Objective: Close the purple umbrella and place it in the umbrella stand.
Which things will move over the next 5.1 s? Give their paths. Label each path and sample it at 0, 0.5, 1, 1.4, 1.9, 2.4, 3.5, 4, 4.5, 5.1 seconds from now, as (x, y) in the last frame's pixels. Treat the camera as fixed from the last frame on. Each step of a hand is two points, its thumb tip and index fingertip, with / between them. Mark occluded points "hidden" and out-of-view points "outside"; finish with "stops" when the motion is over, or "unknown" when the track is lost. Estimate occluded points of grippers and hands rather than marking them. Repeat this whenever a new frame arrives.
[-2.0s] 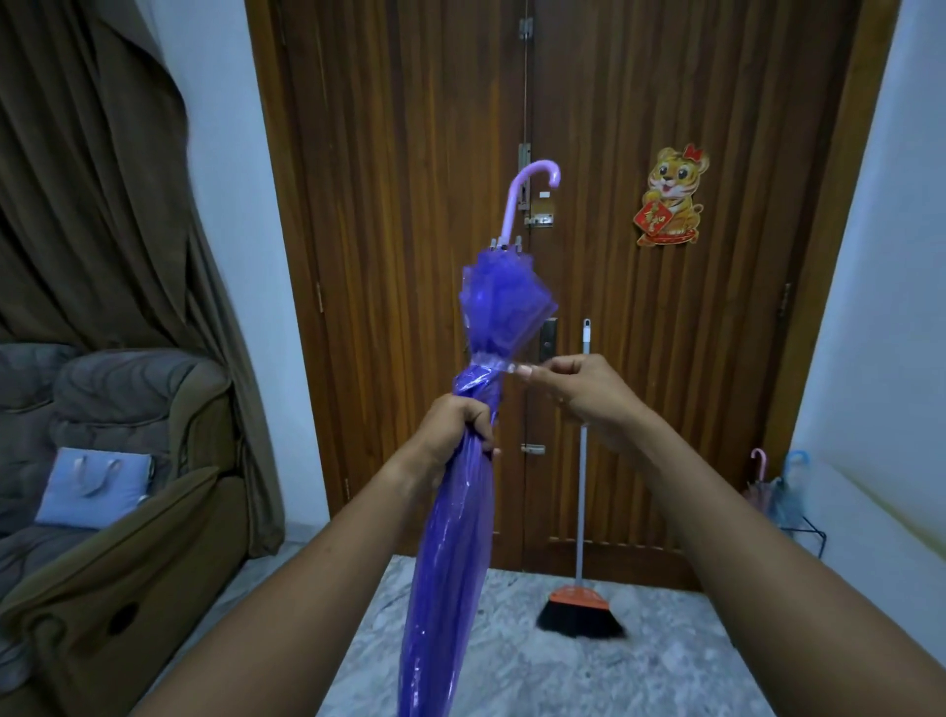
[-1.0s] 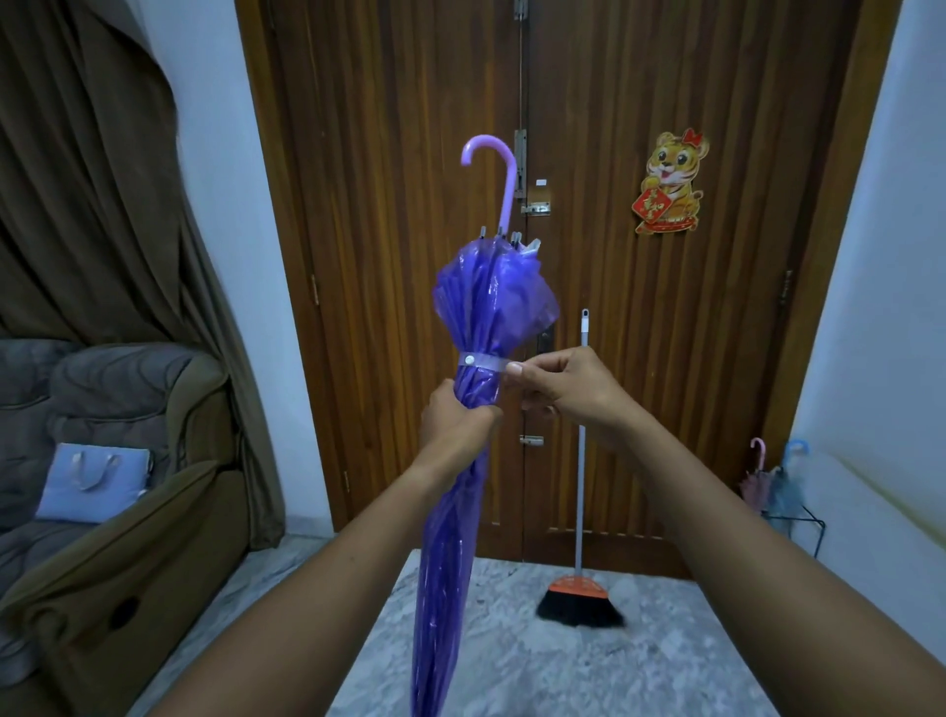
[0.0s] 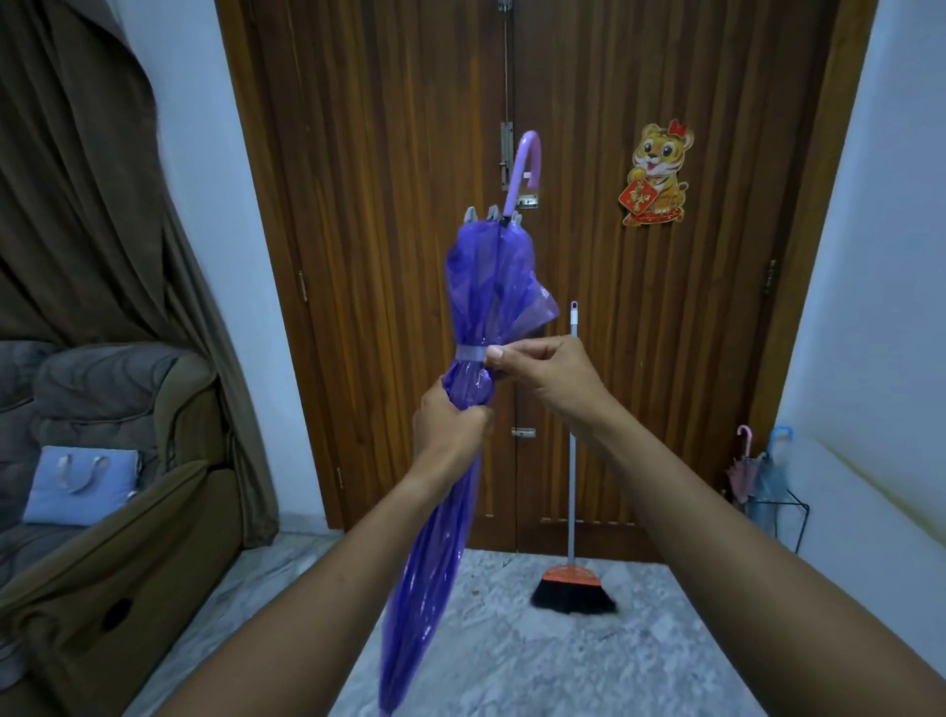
purple umbrella: (460, 429) (470, 435) (481, 420) (473, 425) (459, 434) (434, 433) (516, 384) (697, 363) (763, 355) (774, 365)
left hand: (489, 415)/(481, 388) (491, 437)/(503, 418) (489, 403)/(480, 350) (478, 392)/(474, 369) (461, 362)/(462, 347) (437, 360)/(455, 365) (526, 351)/(532, 375) (691, 341)/(691, 343) (768, 346)/(771, 343) (784, 360)/(784, 361)
right hand: (495, 350)/(486, 358) (503, 356)/(498, 359) (479, 364)/(483, 364) (490, 361)/(491, 368) (482, 364)/(474, 363) (460, 371)/(448, 364) (536, 335)/(548, 332) (703, 344)/(705, 338) (775, 352)/(778, 343) (786, 374)/(786, 361)

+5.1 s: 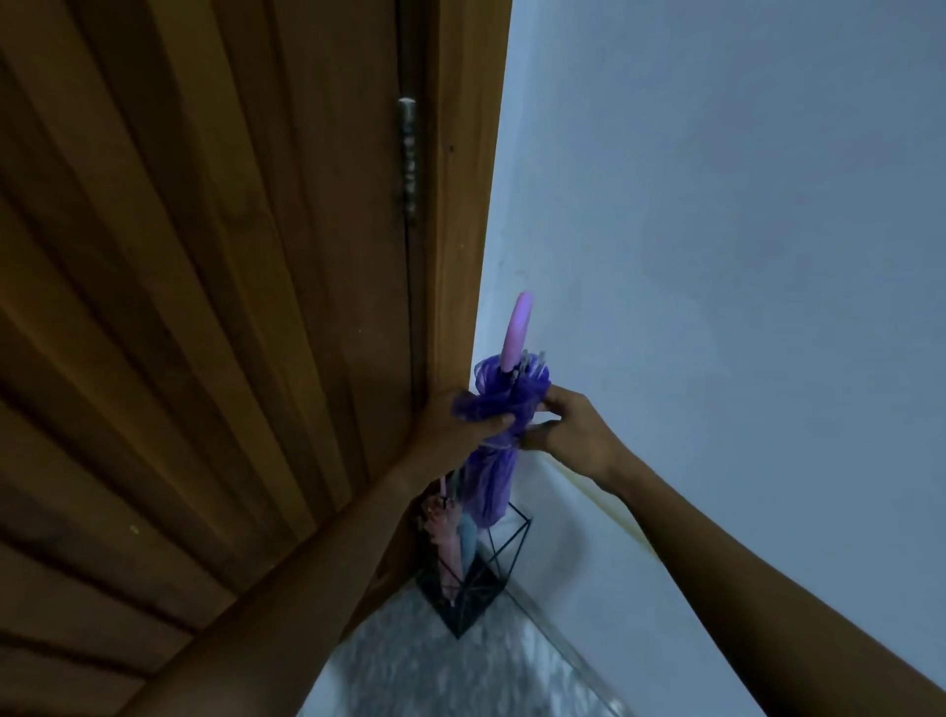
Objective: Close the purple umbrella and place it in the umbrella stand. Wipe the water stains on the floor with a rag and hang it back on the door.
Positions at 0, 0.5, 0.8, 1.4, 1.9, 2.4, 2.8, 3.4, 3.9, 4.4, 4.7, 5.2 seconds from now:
purple umbrella: (497, 441) (486, 453) (472, 487) (482, 534) (481, 538) (477, 531) (473, 545) stops
left hand: (512, 418)/(505, 407) (500, 418)/(493, 392) (481, 459)/(475, 439) (481, 519)/(472, 499) (476, 523)/(471, 511) (466, 519)/(462, 506) (382, 491)/(379, 475) unknown
right hand: (521, 446)/(507, 404) (513, 430)/(505, 405) (496, 464)/(493, 445) (490, 520)/(488, 508) (487, 520)/(490, 511) (492, 516)/(498, 503) (438, 449)/(441, 448) outside unknown

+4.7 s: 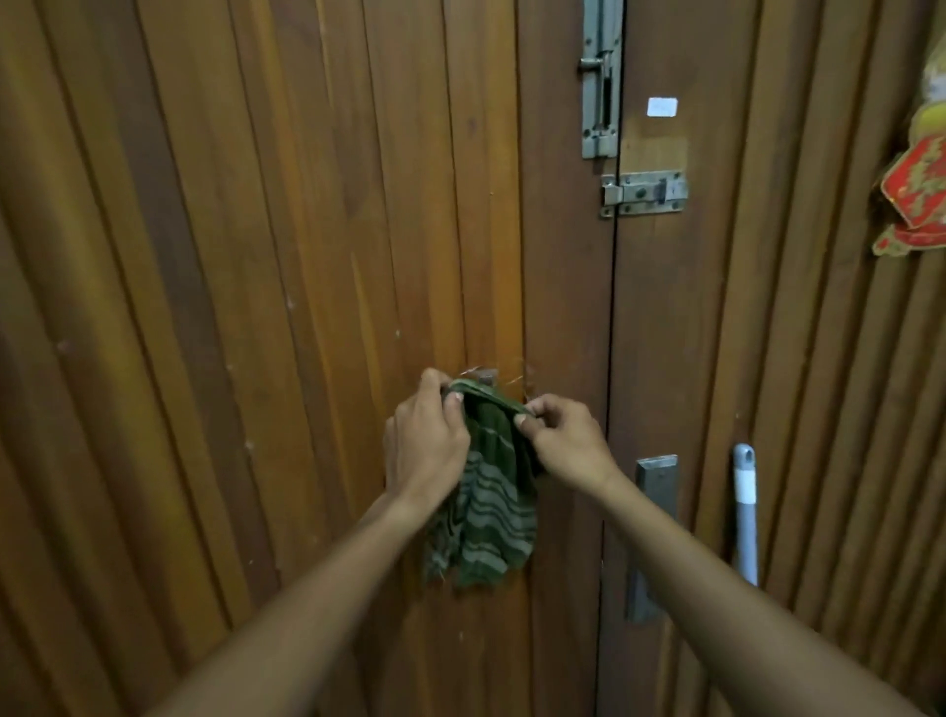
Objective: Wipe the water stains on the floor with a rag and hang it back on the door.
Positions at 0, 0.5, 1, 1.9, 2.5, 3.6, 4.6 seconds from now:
green striped rag: (485, 485) (706, 527) outside outside outside outside outside
left hand: (452, 386)/(453, 395) (740, 451)/(713, 426) outside outside outside outside outside
right hand: (516, 412)/(524, 431) (759, 412)/(745, 430) outside outside outside outside outside

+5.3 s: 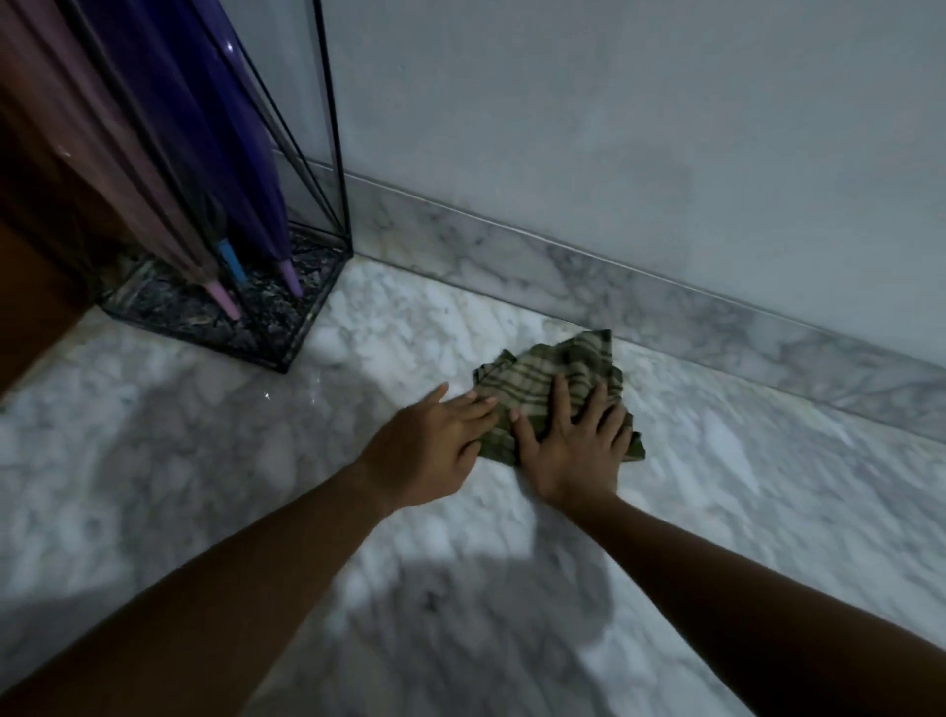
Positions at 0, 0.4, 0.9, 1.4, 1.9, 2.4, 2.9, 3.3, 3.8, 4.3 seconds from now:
green striped rag: (550, 392) (412, 395) (236, 474) (123, 438) (61, 521) (407, 452) (529, 516) (417, 471) (4, 566) (252, 473)
left hand: (474, 440)/(494, 415) (349, 453)/(327, 439) (164, 574)/(155, 494) (45, 528)/(11, 471) (18, 665)/(2, 625) (385, 548)/(364, 469) (501, 635)/(486, 542) (366, 578)/(358, 490) outside (223, 578)/(197, 510)
right hand: (518, 409)/(564, 375) (384, 403)/(427, 344) (200, 487)/(226, 408) (73, 456)/(117, 369) (33, 581)/(0, 494) (389, 486)/(398, 399) (517, 567)/(516, 460) (383, 516)/(414, 412) outside (241, 532)/(232, 440)

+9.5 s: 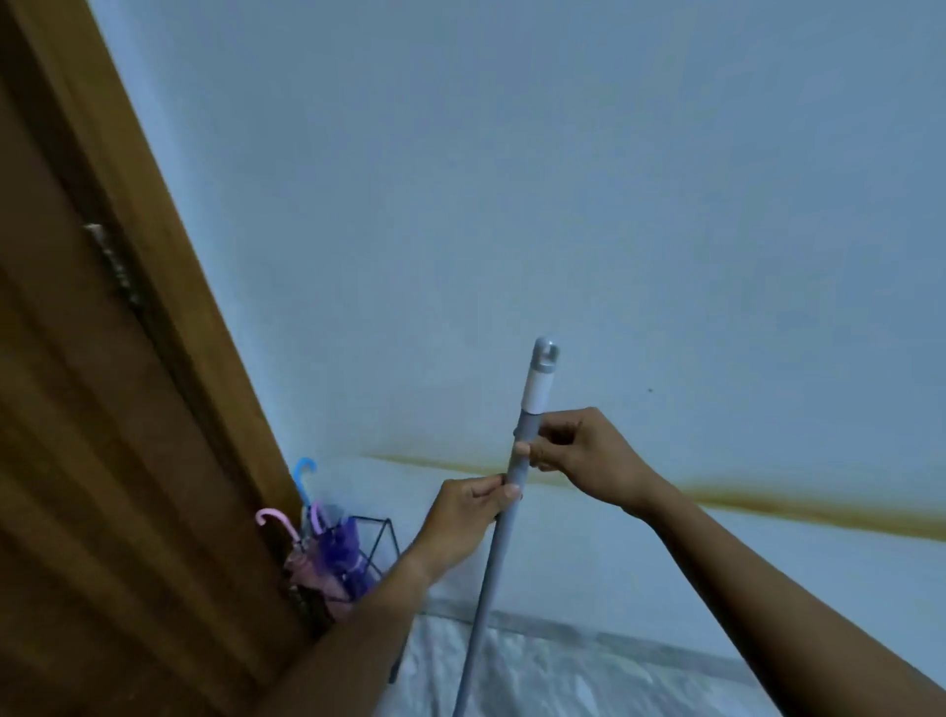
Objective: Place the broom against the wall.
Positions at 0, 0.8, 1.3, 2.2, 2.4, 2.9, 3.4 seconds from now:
broom with grey handle and orange head: (488, 591) (595, 523) (585, 527) (606, 517) (593, 516) (591, 520) (595, 525)
left hand: (518, 488)/(522, 504) (624, 407)/(631, 418) (616, 410)/(617, 414) (634, 390)/(643, 394) (620, 400)/(635, 400) (620, 400)/(625, 405) (618, 407)/(610, 428)
right hand: (516, 442)/(524, 454) (629, 370)/(627, 373) (614, 369)/(612, 372) (633, 354)/(630, 362) (625, 357)/(624, 365) (622, 358)/(623, 366) (618, 368)/(621, 376)

